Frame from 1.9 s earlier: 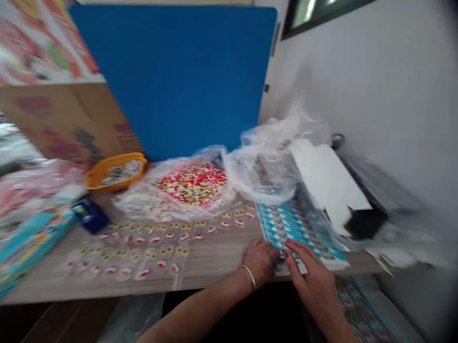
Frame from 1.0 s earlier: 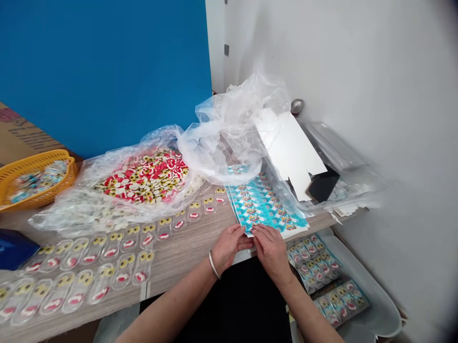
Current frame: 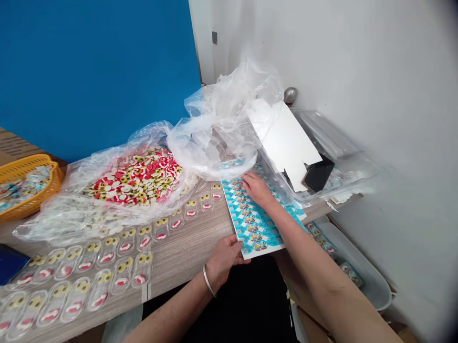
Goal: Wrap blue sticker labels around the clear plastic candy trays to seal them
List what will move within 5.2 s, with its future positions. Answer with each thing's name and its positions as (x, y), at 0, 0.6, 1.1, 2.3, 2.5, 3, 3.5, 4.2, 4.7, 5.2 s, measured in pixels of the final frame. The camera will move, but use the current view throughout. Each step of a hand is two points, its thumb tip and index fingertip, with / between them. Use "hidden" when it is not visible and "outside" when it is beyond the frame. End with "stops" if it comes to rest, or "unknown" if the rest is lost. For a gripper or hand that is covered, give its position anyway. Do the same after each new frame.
blue patterned sticker sheet: (256, 213) (261, 201) (259, 202) (258, 203) (257, 203) (257, 203) (257, 204) (260, 210) stops
clear plastic candy tray: (216, 191) (216, 191) (216, 191) (216, 191) (216, 191) (216, 191) (216, 191) (216, 191) (216, 193) (219, 227)
blue sticker label strip: hidden hidden hidden (249, 240) (249, 240) (249, 240) (252, 241) (248, 226) (177, 223) (182, 231)
left hand: (248, 239)/(250, 240) (229, 222)/(239, 225) (243, 211)/(251, 212) (250, 247)/(249, 247) (250, 245)/(248, 247) (245, 246)/(246, 249) (242, 248)/(241, 252) (236, 238)/(245, 238) (173, 235)/(175, 237) (177, 240)/(180, 241)
right hand: (243, 182)/(239, 179) (265, 233)/(252, 223) (262, 242)/(251, 231) (251, 248)/(245, 247) (250, 248)/(245, 246) (248, 246)/(244, 249) (254, 236)/(252, 241) (257, 230)/(254, 226) (216, 200)/(212, 188) (219, 239)/(214, 222)

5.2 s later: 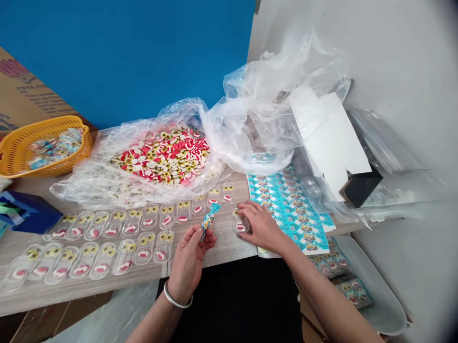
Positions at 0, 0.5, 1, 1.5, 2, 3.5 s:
clear plastic candy tray: (240, 221) (231, 229) (231, 229) (231, 228) (224, 242) (215, 267)
blue sticker label strip: (208, 219) (221, 226) (234, 238) (231, 226) (224, 242) (211, 266)
left hand: (204, 227)/(205, 229) (215, 234)/(216, 237) (230, 238)/(227, 238) (225, 225)/(221, 222) (218, 242)/(205, 242) (215, 267)/(217, 269)
right hand: (241, 233)/(238, 215) (244, 237)/(240, 222) (242, 236)/(241, 237) (240, 225)/(238, 220) (232, 239)/(230, 231) (213, 271)/(204, 262)

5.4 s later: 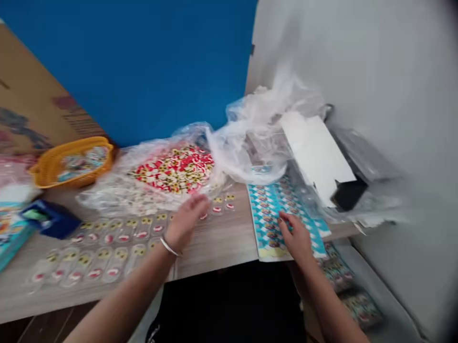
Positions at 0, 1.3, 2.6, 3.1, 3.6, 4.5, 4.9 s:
right hand: (279, 220)/(277, 214) (272, 243)/(269, 244) (272, 238)/(270, 243) (272, 239)/(269, 243) (271, 242)/(268, 242) stops

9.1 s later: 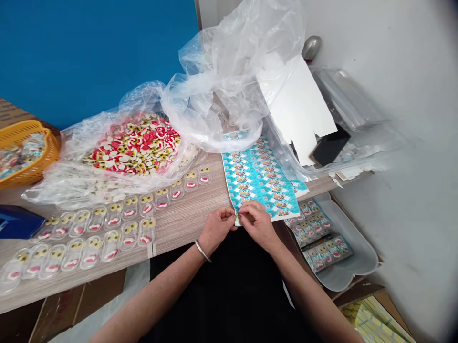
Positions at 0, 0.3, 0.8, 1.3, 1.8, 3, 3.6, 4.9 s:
clear plastic candy tray: (204, 175) (204, 175) (204, 175) (204, 175) (204, 175) (202, 182) (199, 204) (205, 204)
blue sticker label strip: (244, 207) (244, 207) (244, 207) (244, 209) (246, 209) (159, 198) (198, 209) (205, 203)
left hand: (239, 217)/(238, 217) (238, 215)/(239, 216) (235, 216)/(238, 215) (236, 215)/(238, 214) (235, 220)/(247, 216) (150, 206)/(154, 207) (187, 212)/(191, 216) (200, 203)/(197, 203)
right hand: (241, 215)/(239, 215) (242, 215)/(238, 214) (243, 214)/(242, 217) (243, 213)/(242, 217) (249, 208)/(249, 211) (205, 196)/(201, 176) (221, 202)/(216, 194) (214, 202)/(211, 194)

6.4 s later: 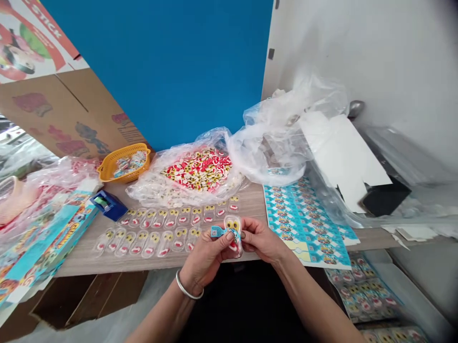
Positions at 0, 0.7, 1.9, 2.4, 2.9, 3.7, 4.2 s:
clear plastic candy tray: (233, 236) (238, 222) (121, 160) hidden hidden hidden hidden
blue sticker label strip: (228, 233) (236, 222) (120, 159) hidden hidden hidden hidden
left hand: (235, 235)/(235, 236) (226, 222)/(224, 225) (129, 160)/(134, 164) (261, 237)/(259, 232) (284, 240)/(276, 238) (287, 235)/(284, 237) (279, 240)/(290, 236)
right hand: (237, 234)/(239, 236) (242, 220)/(242, 223) unknown

